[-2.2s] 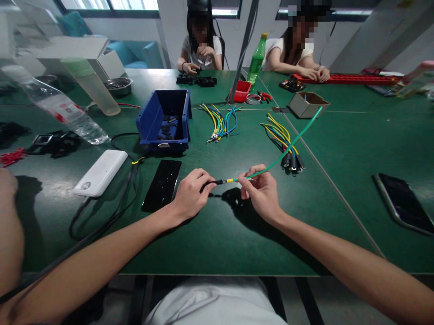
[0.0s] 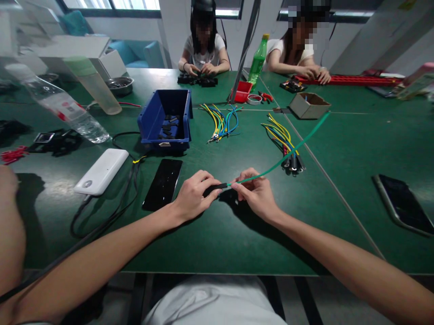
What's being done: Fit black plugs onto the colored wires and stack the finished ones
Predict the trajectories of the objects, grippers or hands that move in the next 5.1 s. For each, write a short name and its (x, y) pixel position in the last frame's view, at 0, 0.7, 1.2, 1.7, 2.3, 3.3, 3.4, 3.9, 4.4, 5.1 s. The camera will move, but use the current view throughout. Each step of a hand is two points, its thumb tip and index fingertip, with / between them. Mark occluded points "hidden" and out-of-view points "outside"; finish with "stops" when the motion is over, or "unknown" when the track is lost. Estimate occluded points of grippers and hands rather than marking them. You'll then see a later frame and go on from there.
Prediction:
green wire: (281, 162) (262, 166) (263, 163) (263, 164) (265, 163) (269, 160) (269, 160) (269, 159) (268, 159) (261, 151)
black plug sleeve: (218, 187) (216, 186) (216, 182) (218, 180) (222, 179) (225, 180) (225, 179) (225, 180) (227, 181) (228, 183)
left hand: (220, 190)/(222, 186) (218, 189)/(220, 188) (219, 187)/(221, 181) (212, 187)/(218, 177) (210, 186)/(224, 177) (213, 183)/(222, 180) (212, 183)/(222, 180) (213, 184)/(223, 180) (216, 184)/(222, 181) (223, 189)/(225, 183)
right hand: (231, 185)/(241, 182) (235, 178)/(240, 178) (244, 168)/(251, 170) (245, 167)/(252, 169) (246, 166)/(253, 168) (245, 168)/(252, 170) (245, 168)/(251, 170) (245, 168)/(251, 169) (245, 168)/(251, 168) (236, 177)/(241, 168)

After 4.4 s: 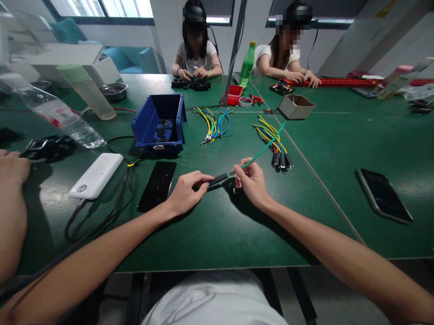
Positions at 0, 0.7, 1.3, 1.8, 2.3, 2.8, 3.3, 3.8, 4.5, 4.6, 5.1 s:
green wire: (256, 157) (249, 150) (251, 146) (252, 140) (252, 134) (265, 129) (271, 118) (270, 113) (276, 116) (281, 116) (276, 126)
black plug sleeve: (218, 180) (220, 182) (223, 181) (225, 178) (228, 173) (242, 162) (252, 157) (273, 153) (288, 153) (288, 153) (286, 156)
left hand: (208, 183)/(214, 180) (214, 188)/(217, 182) (218, 192)/(222, 183) (221, 188)/(221, 181) (221, 182)/(221, 175) (169, 125)/(170, 118) (171, 124)/(169, 118) (173, 138)/(173, 132) (174, 138)/(171, 134) stops
right hand: (235, 166)/(241, 167) (227, 175)/(231, 167) (229, 173)/(231, 156) (229, 171)/(234, 151) (233, 166)/(238, 145) (247, 156)/(257, 132) (257, 149)/(265, 128) (274, 140)/(277, 130) (289, 142)/(293, 135) (289, 142)/(293, 134) (285, 145)/(287, 139)

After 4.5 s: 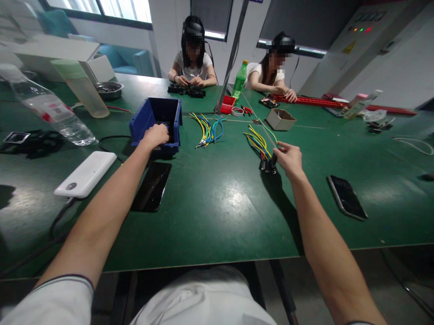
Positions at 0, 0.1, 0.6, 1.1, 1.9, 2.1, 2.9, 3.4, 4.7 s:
green wire: (264, 126) (267, 127) (264, 135) (263, 141) stops
left hand: (170, 141)/(166, 137) (171, 141)/(166, 137) (169, 141)/(166, 139) (167, 137)/(170, 135) (165, 137)/(171, 132) (165, 137)/(172, 131) (164, 137)/(172, 132) (166, 139)/(173, 136) (171, 131)/(168, 127)
right hand: (274, 150)/(277, 144) (274, 150)/(277, 143) (270, 152)/(272, 147) (270, 154)/(270, 150) (271, 150)/(271, 148) (270, 147)/(268, 145) (220, 151)/(219, 151) (212, 140)/(210, 137) (214, 137)/(219, 135)

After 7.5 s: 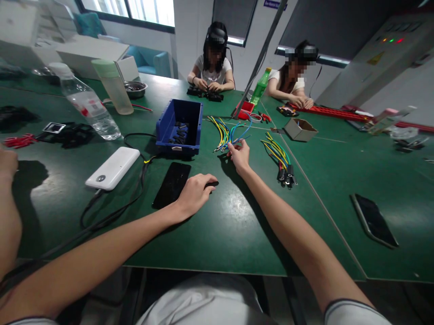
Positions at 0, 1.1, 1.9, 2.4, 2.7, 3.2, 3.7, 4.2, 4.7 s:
blue wire: (245, 130) (265, 152) (275, 164) (273, 167) (273, 167) (272, 166) (271, 166) (268, 168) (266, 168)
black plug sleeve: (212, 184) (212, 185) (215, 185) (217, 188) (218, 188) (217, 188) (218, 189) stops
left hand: (213, 187)/(218, 183) (216, 188)/(220, 184) (216, 187)/(220, 187) (220, 190)/(223, 187) (221, 191)/(224, 187) (221, 190)/(224, 189) (222, 191)/(225, 190) stops
right hand: (227, 143)/(233, 143) (241, 173)/(248, 172) (239, 180)/(245, 181) (238, 183)/(244, 184) (237, 184)/(244, 184) (236, 185)/(242, 185) (234, 188)/(241, 187) (233, 188)/(240, 188) (231, 192)/(237, 190)

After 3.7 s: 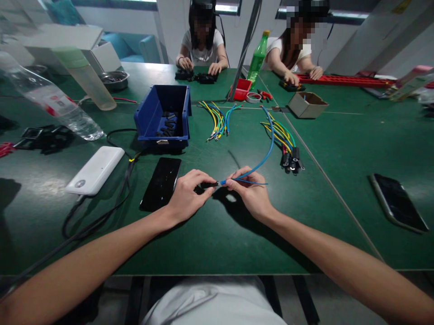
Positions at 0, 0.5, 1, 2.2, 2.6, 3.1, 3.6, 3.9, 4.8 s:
blue wire: (269, 153) (266, 155) (264, 155) (258, 151) (259, 152) (261, 152) (261, 151) (260, 151) (259, 148)
black plug sleeve: (209, 184) (209, 186) (210, 187) (211, 182) (215, 179) (219, 175) (219, 176) (221, 176) (222, 180)
left hand: (213, 187)/(217, 185) (214, 188)/(218, 185) (215, 190)/(218, 188) (215, 187)/(218, 179) (206, 186)/(217, 177) (210, 182)/(214, 176) (212, 181)/(215, 177) (211, 182)/(215, 177) (214, 185)/(217, 183)
right hand: (226, 182)/(235, 181) (225, 183)/(233, 181) (222, 187)/(230, 184) (231, 172)/(234, 172) (233, 169)/(235, 170) (233, 170)/(236, 170) (233, 170)/(235, 170) (232, 170)/(234, 171) (231, 172)/(230, 167)

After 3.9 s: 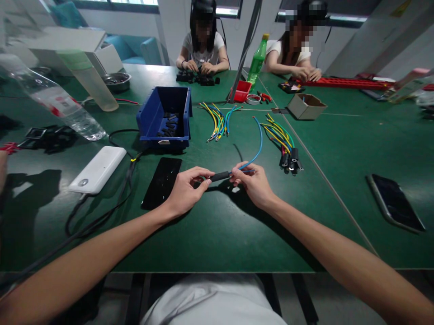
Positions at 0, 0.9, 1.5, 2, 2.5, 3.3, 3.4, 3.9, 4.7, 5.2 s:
blue wire: (259, 152) (258, 148) (247, 143) (248, 141) (247, 140) (281, 113) (289, 109) (303, 110) (300, 126) (297, 127)
black plug sleeve: (220, 176) (222, 180) (224, 182) (225, 182) (227, 181) (261, 155) (266, 153) (284, 150) (289, 158) (288, 157)
left hand: (211, 182)/(215, 177) (214, 184)/(217, 182) (218, 188)/(218, 185) (219, 190)/(222, 185) (221, 191)/(222, 187) (180, 147)/(186, 141) (172, 136)/(178, 128) (174, 126)/(172, 121) (174, 135)/(176, 130) (173, 135)/(176, 132)
right hand: (232, 170)/(234, 171) (230, 172)/(229, 167) (231, 172)/(233, 154) (231, 173)/(238, 149) (231, 172)/(238, 147) (263, 147)/(269, 127) (269, 145)/(275, 126) (286, 142)/(296, 122) (288, 147)/(294, 135) (289, 148)/(298, 137)

